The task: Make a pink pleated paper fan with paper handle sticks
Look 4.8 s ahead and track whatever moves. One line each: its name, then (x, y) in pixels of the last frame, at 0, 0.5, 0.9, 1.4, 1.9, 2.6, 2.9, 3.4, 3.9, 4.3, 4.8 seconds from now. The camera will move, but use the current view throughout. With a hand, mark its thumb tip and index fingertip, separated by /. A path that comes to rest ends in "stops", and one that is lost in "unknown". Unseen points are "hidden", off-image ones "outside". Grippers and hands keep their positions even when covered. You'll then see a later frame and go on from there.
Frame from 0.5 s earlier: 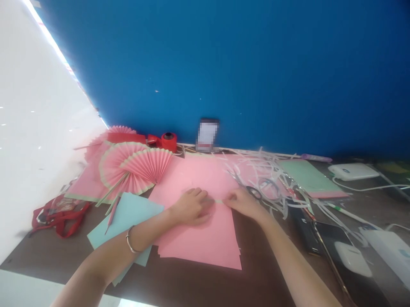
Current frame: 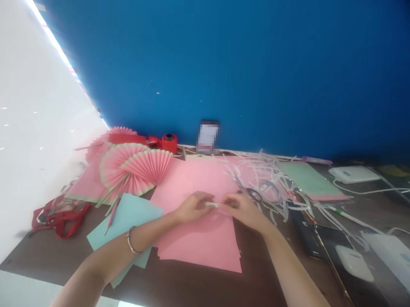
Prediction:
pale green paper strip: (212, 205) (216, 196) (207, 197) (209, 213) (211, 201) (209, 204) (209, 208) (208, 205) (207, 202) stops
left hand: (213, 205)/(215, 199) (207, 197)/(207, 202) (203, 193)/(199, 198) (202, 195)/(200, 199) (209, 198)/(210, 200) (208, 198)/(208, 203) (210, 199)/(209, 206) (206, 211)/(211, 211) (207, 194)/(207, 195) stops

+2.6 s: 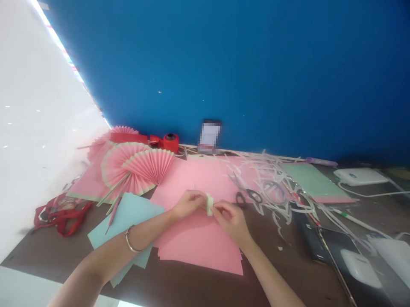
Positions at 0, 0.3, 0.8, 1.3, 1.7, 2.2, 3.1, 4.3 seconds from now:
left hand: (209, 198)/(210, 203) (212, 199)/(210, 206) (207, 212)/(212, 212) (209, 195)/(208, 196) (208, 193)/(204, 194) (208, 193)/(205, 196) (207, 194)/(206, 195) (210, 198)/(207, 200)
right hand: (212, 208)/(212, 213) (210, 207)/(212, 213) (195, 185)/(197, 185) (272, 179)/(278, 175) (213, 206)/(218, 200) (214, 206)/(218, 206) (219, 206)/(220, 206) (225, 202)/(228, 201)

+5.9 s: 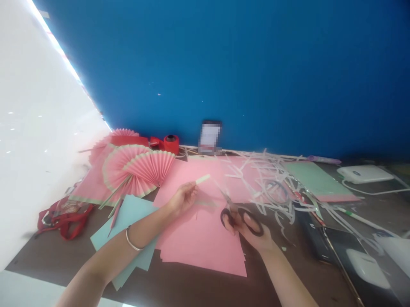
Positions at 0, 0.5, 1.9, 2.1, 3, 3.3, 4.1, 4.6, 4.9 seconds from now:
black-handled scissors: (232, 209) (226, 208) (266, 193) (250, 191) stops
pale green paper strip: (202, 180) (202, 180) (204, 183) (208, 186) (202, 191) (201, 189) (205, 191) stops
pale green paper strip: (206, 203) (206, 203) (206, 203) (206, 203) (218, 205) (219, 205) (223, 206) stops
left hand: (195, 183)/(194, 184) (196, 184)/(194, 185) (199, 184)/(196, 188) (201, 186)/(198, 190) (200, 192)/(200, 194) (197, 194)/(202, 187) (211, 220)/(218, 211) stops
right hand: (244, 212)/(232, 221) (233, 209)/(225, 219) (259, 193)/(265, 198) (258, 195)/(264, 195) (233, 203)/(233, 204) (234, 204)/(233, 205) (234, 204)/(232, 206) (229, 208)/(227, 205) (232, 201)/(231, 202)

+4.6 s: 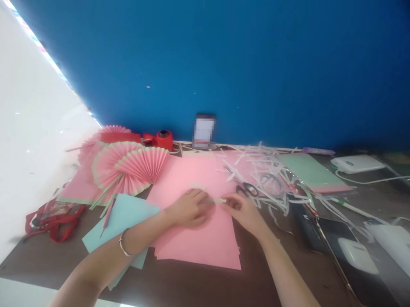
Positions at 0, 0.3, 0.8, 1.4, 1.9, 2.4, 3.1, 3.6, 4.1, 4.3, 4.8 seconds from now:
left hand: (208, 217)/(214, 205) (208, 217)/(214, 206) (205, 214)/(213, 205) (206, 213)/(212, 205) (205, 214)/(212, 205) (206, 213)/(212, 205) (208, 214)/(214, 204) (207, 214)/(213, 204) (212, 217)/(215, 207) (215, 216)/(219, 205) (216, 215)/(221, 204)
right hand: (223, 203)/(222, 200) (226, 195)/(225, 196) (225, 200)/(218, 200) (224, 202)/(218, 204) (224, 202)/(218, 205) (224, 202)/(218, 206) (225, 202)/(217, 204) (233, 203)/(225, 206) stops

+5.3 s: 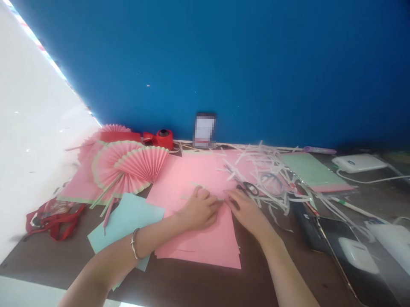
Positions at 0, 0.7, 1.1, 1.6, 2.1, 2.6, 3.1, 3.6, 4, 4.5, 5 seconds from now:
left hand: (216, 213)/(222, 203) (216, 213)/(220, 204) (216, 213)/(222, 204) (214, 214)/(219, 203) (215, 214)/(220, 203) (215, 214)/(218, 205) (215, 213)/(218, 205) (214, 212)/(219, 204) (213, 211)/(219, 203) (208, 201)/(214, 193) (212, 199)/(213, 202)
right hand: (229, 199)/(221, 193) (232, 200)/(222, 200) (230, 200)/(223, 203) (229, 201)/(223, 203) (232, 202)/(225, 204) (232, 204)/(221, 203) (232, 206)/(223, 203) (230, 203)/(225, 203) (224, 199)/(225, 203) (223, 198)/(226, 201) (219, 199)/(221, 195)

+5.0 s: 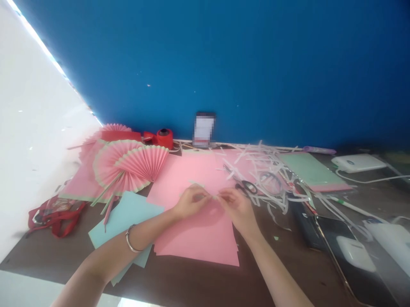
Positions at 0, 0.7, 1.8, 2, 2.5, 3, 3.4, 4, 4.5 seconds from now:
pale green paper strip: (215, 196) (212, 199) (213, 200) (212, 201) (209, 197) (198, 181) (199, 181) (208, 193) (208, 193)
left hand: (211, 197)/(212, 201) (208, 202)/(209, 201) (207, 203)/(204, 206) (208, 205)/(206, 207) (201, 196)/(203, 200) (197, 180)/(194, 180) (201, 182)/(202, 178) (208, 193)/(212, 195) (209, 193)/(205, 193)
right hand: (218, 197)/(220, 193) (218, 203)/(212, 198) (219, 204)/(212, 197) (217, 207)/(210, 198) (218, 194)/(214, 192) (208, 184)/(209, 187) (259, 182)/(254, 177) (213, 196)/(207, 193) (244, 187)/(247, 185)

